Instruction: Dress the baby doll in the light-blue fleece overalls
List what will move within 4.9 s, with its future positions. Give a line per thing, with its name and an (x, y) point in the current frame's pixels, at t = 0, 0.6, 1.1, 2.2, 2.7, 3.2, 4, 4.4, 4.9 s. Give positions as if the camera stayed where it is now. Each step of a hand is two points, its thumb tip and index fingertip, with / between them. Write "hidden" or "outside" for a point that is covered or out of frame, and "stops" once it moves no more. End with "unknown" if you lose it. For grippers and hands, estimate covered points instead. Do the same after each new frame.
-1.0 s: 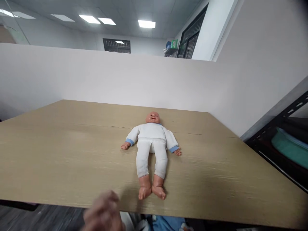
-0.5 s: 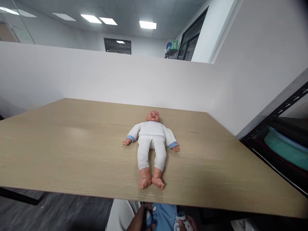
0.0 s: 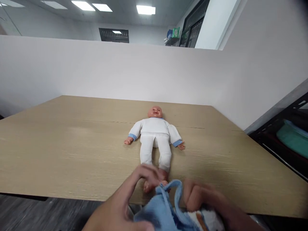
light-blue fleece overalls: (168, 213) (163, 139) (160, 133) (164, 132) (161, 136) (160, 132) (162, 131) (163, 162) (160, 162)
left hand: outside/(155, 191) (162, 130)/(158, 122) (160, 126)/(156, 120) (155, 124)/(158, 122) (154, 126)/(153, 127) (149, 132)/(147, 131) (154, 131)/(156, 128) (153, 156)/(151, 152) (149, 158)/(149, 155)

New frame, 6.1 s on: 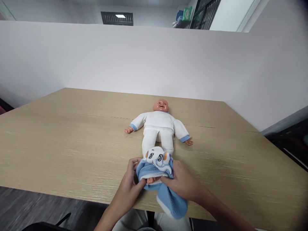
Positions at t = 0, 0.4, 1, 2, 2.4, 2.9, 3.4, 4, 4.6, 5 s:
light-blue fleece overalls: (160, 175) (159, 160) (167, 164) (169, 169) (171, 165) (168, 159) (167, 155) (169, 175) (171, 175) (171, 160)
left hand: (147, 174)/(144, 162) (145, 155)/(144, 151) (156, 158)/(155, 133) (170, 160)/(167, 160) (170, 161)/(169, 162) (161, 168)/(171, 160) (171, 157)/(167, 160) (166, 171)/(170, 157) (168, 174)/(172, 155) (165, 166)/(171, 156)
right hand: (160, 177)/(156, 171) (160, 166)/(154, 153) (176, 157)/(168, 146) (185, 169)/(180, 166) (182, 157)/(172, 156) (182, 155)/(172, 154) (176, 159)/(176, 153) (174, 184)/(180, 181) (177, 184)/(176, 176) (182, 170)/(183, 157)

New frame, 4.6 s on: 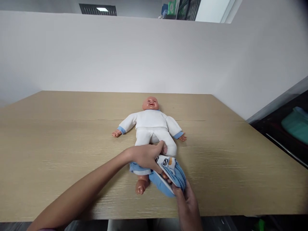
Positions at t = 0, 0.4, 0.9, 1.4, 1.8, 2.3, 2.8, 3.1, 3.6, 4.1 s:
light-blue fleece overalls: (166, 175) (165, 160) (157, 161) (156, 155) (149, 154) (150, 148) (150, 149) (150, 149) (152, 143) (151, 143)
baby doll: (152, 130) (152, 130) (152, 130) (152, 130) (152, 130) (152, 130) (152, 130) (152, 130) (150, 123) (150, 124)
left hand: (162, 175)/(165, 154) (158, 168)/(164, 156) (145, 161)/(145, 152) (141, 146)/(141, 145) (138, 138)/(135, 140) (141, 124)/(139, 129) (136, 125)/(135, 129) (136, 132)/(134, 132) (135, 131)/(134, 130) (136, 129)/(135, 131)
right hand: (173, 183)/(172, 174) (176, 168)/(177, 155) (175, 156)/(172, 153) (165, 141)/(164, 139) (164, 139)/(164, 140) (162, 127)/(160, 129) (167, 126)/(162, 125) (166, 135)/(163, 133) (167, 132)/(167, 133) (166, 131)/(163, 131)

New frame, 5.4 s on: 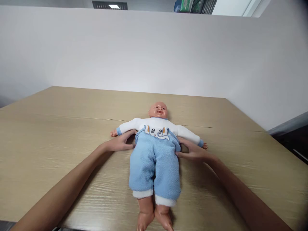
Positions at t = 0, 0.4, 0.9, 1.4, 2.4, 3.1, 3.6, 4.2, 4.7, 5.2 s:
light-blue fleece overalls: (155, 160) (155, 157) (160, 153) (157, 153) (155, 159) (154, 158) (153, 158) (152, 158) (152, 157) (153, 156)
left hand: (138, 146)/(141, 139) (138, 148)/(142, 137) (141, 139)/(141, 137) unknown

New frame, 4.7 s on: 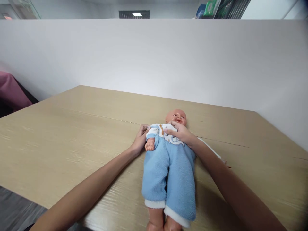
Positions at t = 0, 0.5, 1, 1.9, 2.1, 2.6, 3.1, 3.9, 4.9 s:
left hand: (151, 127)/(149, 129) (158, 124)/(156, 125) (165, 123)/(162, 125) (155, 131)/(155, 125) (151, 146)/(151, 140) (150, 134)/(149, 133) (194, 139)/(190, 137) (191, 134)/(188, 133) (190, 133)/(187, 130)
right hand: (162, 130)/(166, 130) (167, 132)/(171, 130) (168, 131)/(172, 129) (173, 132)/(178, 132) (172, 134)/(178, 135) (196, 147)/(195, 138) (217, 158)/(220, 148) (193, 145)/(190, 143) unknown

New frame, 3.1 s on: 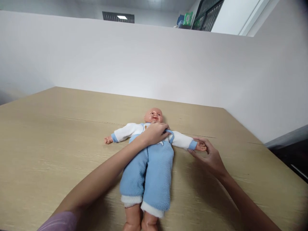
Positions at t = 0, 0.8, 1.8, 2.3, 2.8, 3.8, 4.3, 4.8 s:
left hand: (170, 134)/(168, 133) (167, 130)/(165, 129) (167, 128)/(165, 126) (163, 127)/(162, 124) (166, 131)/(165, 127) (167, 131)/(166, 130) (167, 132)/(166, 131) (168, 130)/(169, 130)
right hand: (189, 149)/(193, 140) (168, 139)/(167, 138) unknown

